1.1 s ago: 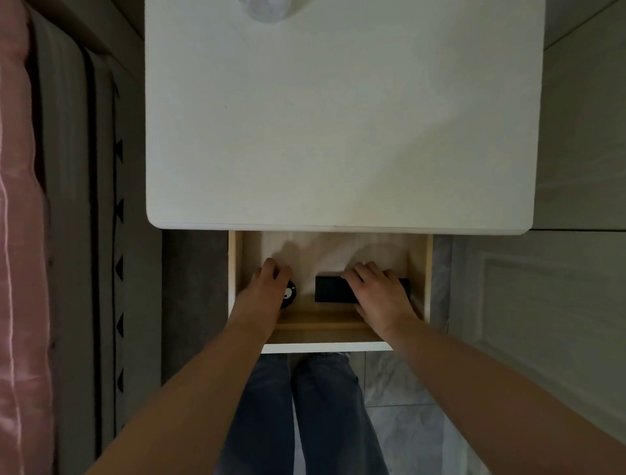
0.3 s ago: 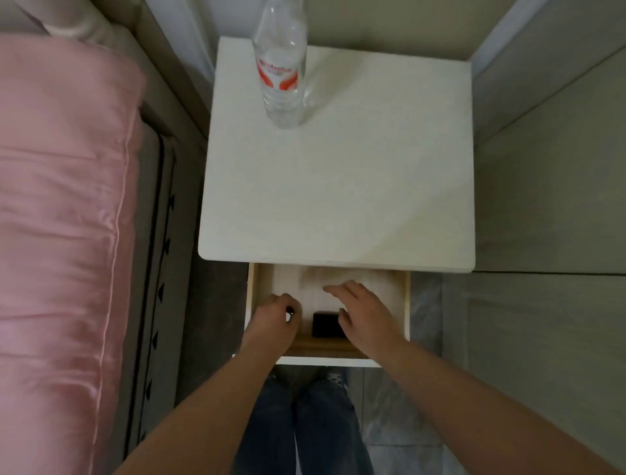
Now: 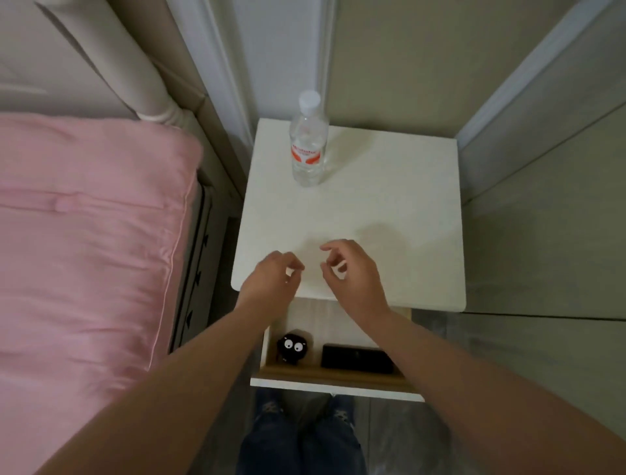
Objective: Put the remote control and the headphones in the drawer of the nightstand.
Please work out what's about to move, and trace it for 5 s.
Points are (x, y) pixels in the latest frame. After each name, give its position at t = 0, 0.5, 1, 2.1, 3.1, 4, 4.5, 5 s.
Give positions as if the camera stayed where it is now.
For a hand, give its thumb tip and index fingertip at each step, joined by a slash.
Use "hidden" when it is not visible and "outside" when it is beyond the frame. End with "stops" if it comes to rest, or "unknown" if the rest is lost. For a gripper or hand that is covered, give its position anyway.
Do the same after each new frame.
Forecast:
clear plastic water bottle with red label: (308, 145) (308, 146) (308, 165) (281, 197) (272, 97) (266, 100) stops
wooden drawer with white front: (337, 348) (337, 348) (337, 348) (337, 348) (337, 348) (337, 348) (337, 348) (337, 325)
left hand: (299, 268)/(303, 264) (283, 226)/(276, 201) (263, 257)/(260, 230) (288, 228)/(271, 212) (273, 220)/(268, 188) (281, 329)/(290, 318) (302, 402)/(308, 399) (308, 357)/(311, 350)
right hand: (325, 266)/(322, 249) (286, 141)/(328, 100) (294, 170)/(323, 139) (271, 212)/(289, 161) (261, 133)/(279, 109) (309, 322)/(311, 319) (343, 398)/(337, 397) (339, 370)/(340, 355)

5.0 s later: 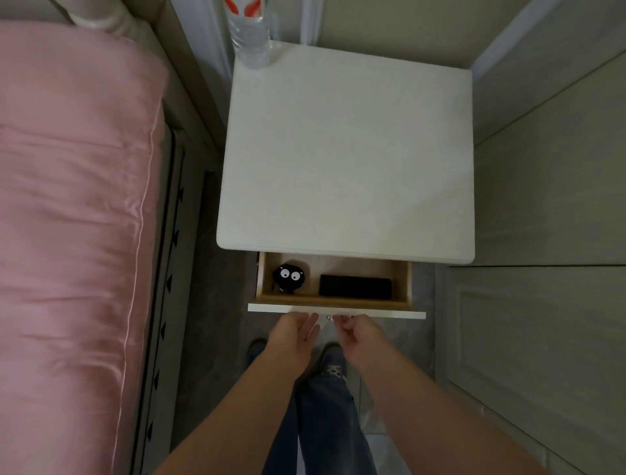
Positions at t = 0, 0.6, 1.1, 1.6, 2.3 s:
clear plastic water bottle with red label: (248, 22) (248, 22) (248, 22) (248, 22) (248, 5)
wooden drawer with white front: (335, 284) (331, 259) hidden hidden hidden
left hand: (307, 318)/(309, 310) (309, 262)/(309, 252) (279, 242)/(283, 242) (187, 83)/(213, 83) outside
right hand: (341, 330)/(341, 315) (342, 278)/(343, 255) (351, 271)/(347, 261) (278, 165)/(292, 144) (233, 3)/outside

